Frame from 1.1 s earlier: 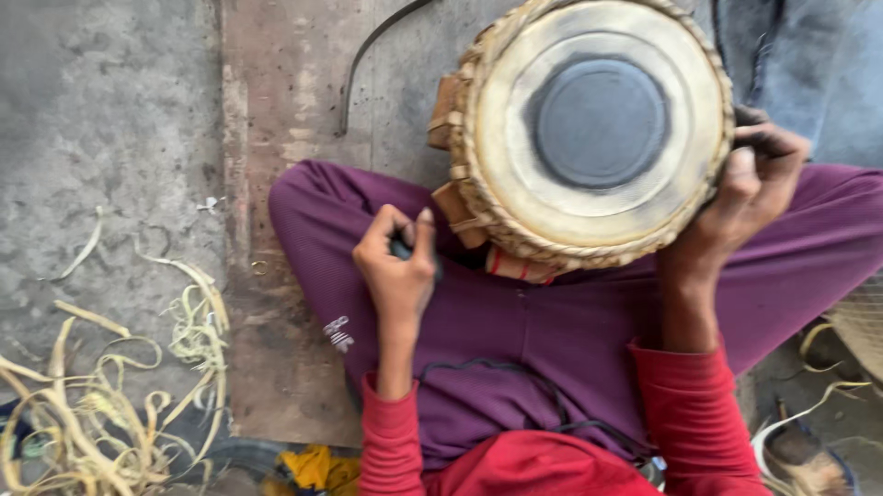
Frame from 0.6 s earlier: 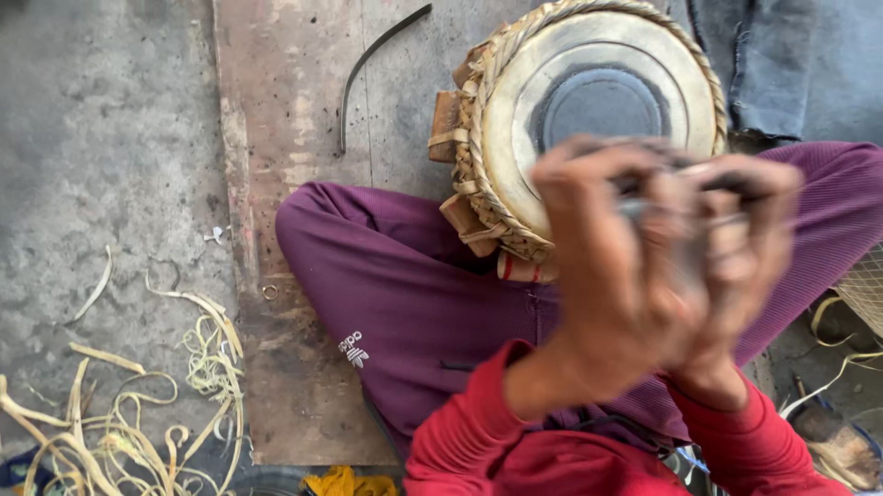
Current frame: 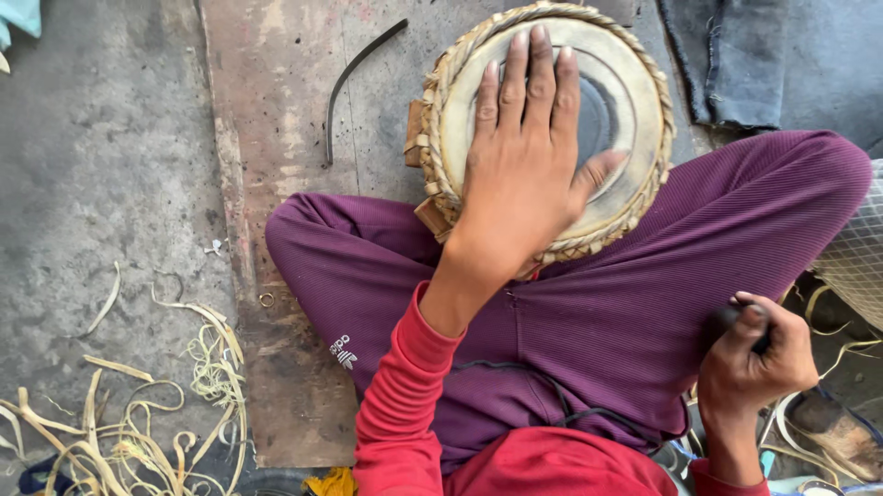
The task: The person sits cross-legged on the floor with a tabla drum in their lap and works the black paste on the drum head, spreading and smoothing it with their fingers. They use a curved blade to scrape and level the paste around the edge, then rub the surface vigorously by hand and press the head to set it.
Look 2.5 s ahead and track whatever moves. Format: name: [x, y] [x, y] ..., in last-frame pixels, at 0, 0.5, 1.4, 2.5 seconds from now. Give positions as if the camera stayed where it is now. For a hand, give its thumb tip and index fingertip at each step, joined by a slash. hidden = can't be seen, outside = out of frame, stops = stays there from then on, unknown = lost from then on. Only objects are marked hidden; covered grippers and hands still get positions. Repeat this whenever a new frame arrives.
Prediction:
dark polishing stone: [731, 325] [744, 273] [524, 125] [720, 17]
left hand: [649, 176]/[588, 66] [517, 250]/[531, 216] [492, 124]/[443, 82] [525, 233]/[446, 189]
right hand: [755, 301]/[750, 302] [754, 268]/[776, 234] [524, 126]/[521, 110] outside

